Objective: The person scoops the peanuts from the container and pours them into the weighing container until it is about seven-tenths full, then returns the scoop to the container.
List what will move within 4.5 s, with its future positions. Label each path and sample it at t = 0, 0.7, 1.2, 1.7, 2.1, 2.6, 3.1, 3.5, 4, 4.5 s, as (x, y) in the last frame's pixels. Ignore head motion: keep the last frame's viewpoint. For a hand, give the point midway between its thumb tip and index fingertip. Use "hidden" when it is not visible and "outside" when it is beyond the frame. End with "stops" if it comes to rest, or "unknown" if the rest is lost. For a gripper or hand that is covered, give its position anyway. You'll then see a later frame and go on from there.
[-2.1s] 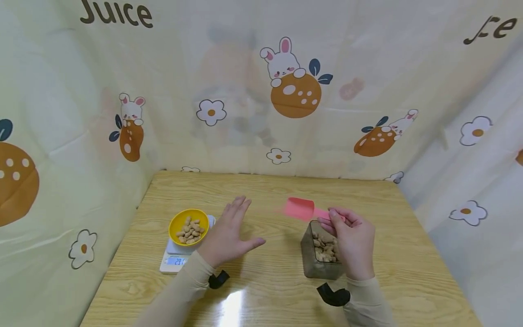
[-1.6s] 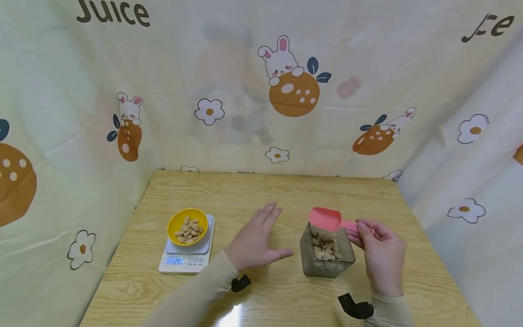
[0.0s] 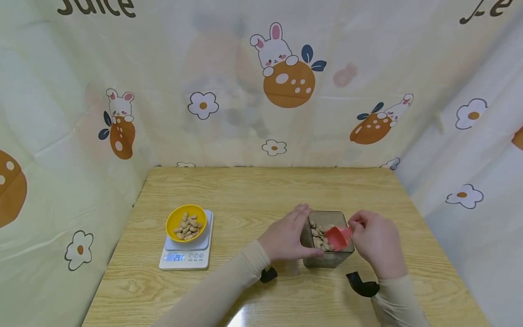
pink plastic scoop: (342, 237) (335, 236) (335, 237) (335, 234) (336, 234) (332, 236) (333, 233) (329, 229) (328, 234) (327, 225)
scoopful of peanuts: hidden hidden hidden hidden hidden hidden (324, 238) (321, 231) (321, 239) (319, 226)

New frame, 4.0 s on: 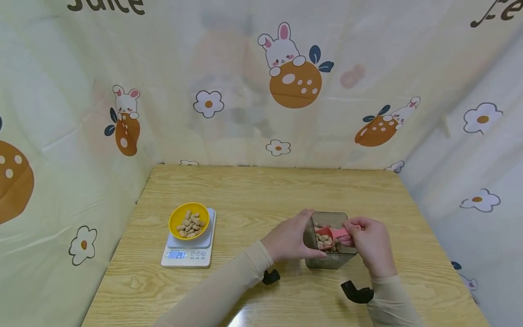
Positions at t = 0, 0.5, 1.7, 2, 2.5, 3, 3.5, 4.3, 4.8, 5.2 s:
pink plastic scoop: (331, 236) (331, 227) (333, 235) (340, 238) (340, 232) (342, 227) (344, 224) (339, 223) (333, 216) (317, 212)
scoopful of peanuts: (324, 241) (323, 228) (325, 239) (331, 243) (329, 233) (330, 227) (333, 224) (328, 223) (321, 216) (305, 212)
right hand: (350, 221) (354, 216) (356, 219) (358, 223) (365, 221) (369, 218) (372, 216) (368, 213) (361, 206) (345, 202)

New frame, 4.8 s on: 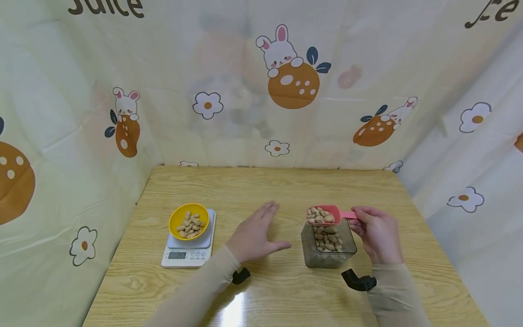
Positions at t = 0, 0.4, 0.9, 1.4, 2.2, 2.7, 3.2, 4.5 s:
pink plastic scoop: (332, 215) (316, 211) (293, 206) (265, 203) (218, 204) (211, 201) (208, 200) (252, 194)
scoopful of peanuts: (320, 215) (304, 212) (283, 208) (254, 205) (209, 209) (198, 214) (191, 221) hidden
left hand: (292, 221) (262, 214) (231, 209) (205, 215) (198, 220) (198, 220) (197, 219) (202, 207)
right hand: (359, 206) (343, 201) (321, 196) (293, 192) (242, 191) (231, 189) (226, 192) (276, 184)

